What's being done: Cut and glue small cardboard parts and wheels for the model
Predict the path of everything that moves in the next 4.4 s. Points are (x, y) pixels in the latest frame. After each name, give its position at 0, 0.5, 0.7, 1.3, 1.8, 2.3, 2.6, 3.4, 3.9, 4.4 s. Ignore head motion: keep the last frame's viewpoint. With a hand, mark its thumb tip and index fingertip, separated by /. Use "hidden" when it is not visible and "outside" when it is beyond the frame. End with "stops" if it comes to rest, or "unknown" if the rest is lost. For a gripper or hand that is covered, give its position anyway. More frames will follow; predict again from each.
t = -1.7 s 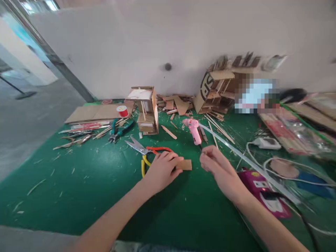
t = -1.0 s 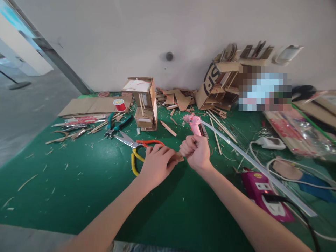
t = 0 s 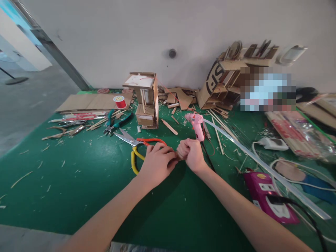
small rectangular cardboard piece: (176, 157) (176, 157) (171, 152) (164, 140) (167, 143) (165, 143) (165, 143) (159, 144) (164, 145) (162, 140)
thin wooden stick: hidden hidden hidden (174, 143) (174, 147) (172, 147) (172, 147) (168, 148) (168, 146) (168, 144)
left hand: (177, 160)/(177, 158) (175, 161)/(173, 154) (171, 154)/(170, 150) (165, 146)/(165, 138) (167, 148)/(169, 143) (166, 147)/(167, 144) (167, 147)/(167, 144) (163, 144)/(164, 140) (167, 150)/(168, 142) (163, 143)/(164, 135)
right hand: (183, 141)/(190, 152) (189, 133)/(192, 151) (184, 138)/(182, 152) (181, 149)/(180, 154) (177, 150)/(181, 160) (176, 148)/(178, 158) (177, 148)/(176, 158) (170, 154)/(167, 163) (171, 149)/(167, 159) (172, 145)/(171, 153)

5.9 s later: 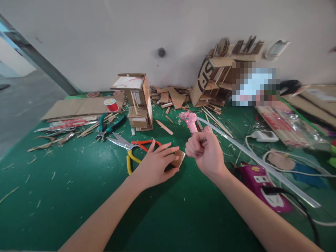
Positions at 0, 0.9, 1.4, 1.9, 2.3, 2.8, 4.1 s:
small rectangular cardboard piece: (178, 158) (176, 162) (176, 163) (176, 163) (174, 160) (184, 154) (164, 137)
left hand: (176, 168)/(179, 164) (172, 166)/(177, 168) (173, 167)/(177, 167) (172, 166)/(177, 167) (172, 165)/(179, 153) (177, 156)/(178, 147) (163, 142)/(166, 137)
right hand: (203, 125)/(202, 150) (185, 143)/(189, 162) (189, 142)/(194, 159) (184, 146)/(188, 164) (181, 155)/(181, 173) (186, 175)/(183, 182) (170, 145)/(170, 153)

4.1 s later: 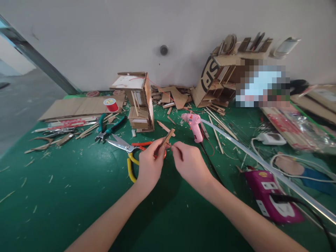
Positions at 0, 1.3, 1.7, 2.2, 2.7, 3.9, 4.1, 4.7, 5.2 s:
small rectangular cardboard piece: (166, 139) (165, 138) (162, 136) (165, 137) (159, 139) (163, 145) (164, 146) (164, 149) (164, 145)
thin wooden stick: (170, 145) hidden hidden (164, 142) (178, 139) (170, 149) stops
left hand: (165, 145)/(168, 140) (164, 144)/(166, 137) (163, 144)/(166, 136) (156, 140)/(158, 132) (156, 145)/(158, 128) (165, 145)/(166, 141) (165, 148)/(167, 143) (165, 152)/(168, 146) (167, 147)/(166, 142)
right hand: (172, 149)/(173, 157) (169, 142)/(167, 149) (173, 151)/(166, 151) (165, 147)/(165, 155) (184, 145)/(178, 149) (176, 154)/(173, 158) (175, 153)/(171, 161) (180, 161)/(174, 162) (174, 154)/(171, 163)

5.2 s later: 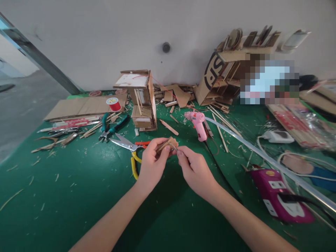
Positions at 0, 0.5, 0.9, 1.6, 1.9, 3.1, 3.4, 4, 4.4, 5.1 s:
small rectangular cardboard piece: (168, 144) (168, 147) (170, 143) (175, 149) (177, 151) (173, 143) hidden hidden hidden (151, 141)
thin wooden stick: (175, 148) (175, 150) (174, 150) (179, 157) (181, 159) (175, 147) (174, 148) (172, 149) (171, 149) hidden
left hand: (171, 146)/(170, 141) (169, 149)/(169, 143) (167, 153)/(173, 142) (169, 159)/(177, 155) (171, 161)/(178, 155) (170, 156)/(174, 146) (170, 156)/(182, 144) (167, 154)/(174, 141) (159, 147)/(167, 135) (158, 141)/(153, 132)
right hand: (178, 152)/(176, 161) (178, 153)/(171, 158) (178, 151)/(176, 162) (184, 166)/(175, 164) (182, 165)/(174, 167) (176, 145)/(178, 157) (174, 151)/(178, 157) (176, 152)/(178, 160) (176, 152)/(179, 162) (176, 153)/(172, 142)

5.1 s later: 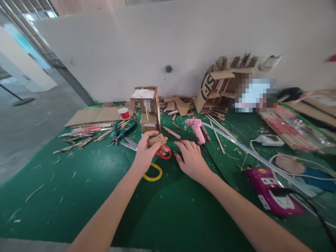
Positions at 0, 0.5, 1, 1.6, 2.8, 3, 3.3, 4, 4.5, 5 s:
small rectangular cardboard piece: (157, 141) (161, 143) (168, 152) (167, 153) (170, 154) (170, 154) (166, 151) (166, 146) (164, 149) (162, 144)
pink hot glue gun: (196, 128) (196, 128) (196, 128) (196, 128) (196, 128) (196, 128) (196, 128) (197, 126) (197, 127) (196, 135)
left hand: (163, 140)/(158, 134) (166, 142)/(166, 140) (173, 156)/(175, 146) (173, 158)/(176, 146) (179, 153)/(176, 154) (177, 151)/(176, 153) (172, 148)/(170, 150) (167, 144)/(169, 147) (173, 148)/(171, 148) (167, 147)/(165, 143)
right hand: (178, 153)/(175, 144) (177, 153)/(174, 148) (177, 151)/(171, 150) (178, 154)/(174, 152) (179, 150)/(177, 153) (180, 148)/(177, 148) (177, 152)/(174, 150) (199, 136)/(206, 137) (197, 135)/(199, 130) unknown

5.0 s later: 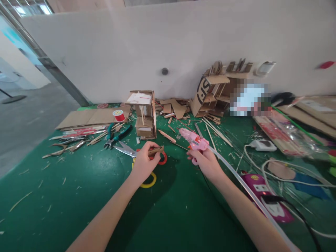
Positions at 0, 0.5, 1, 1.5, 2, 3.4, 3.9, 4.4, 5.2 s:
small rectangular cardboard piece: (156, 150) (154, 150) (154, 150) (155, 151) (156, 151) (154, 150) (155, 143) (160, 147) (161, 149)
pink hot glue gun: (191, 140) (188, 152) (187, 156) (187, 157) (186, 158) (190, 156) (199, 148) stops
left hand: (161, 153)/(159, 149) (158, 150)/(159, 148) (158, 150)/(160, 149) (158, 151)/(161, 149) (159, 152)/(162, 150) (160, 153)/(157, 144) (159, 149)/(157, 144) (161, 153)/(158, 139) (161, 156)/(162, 148)

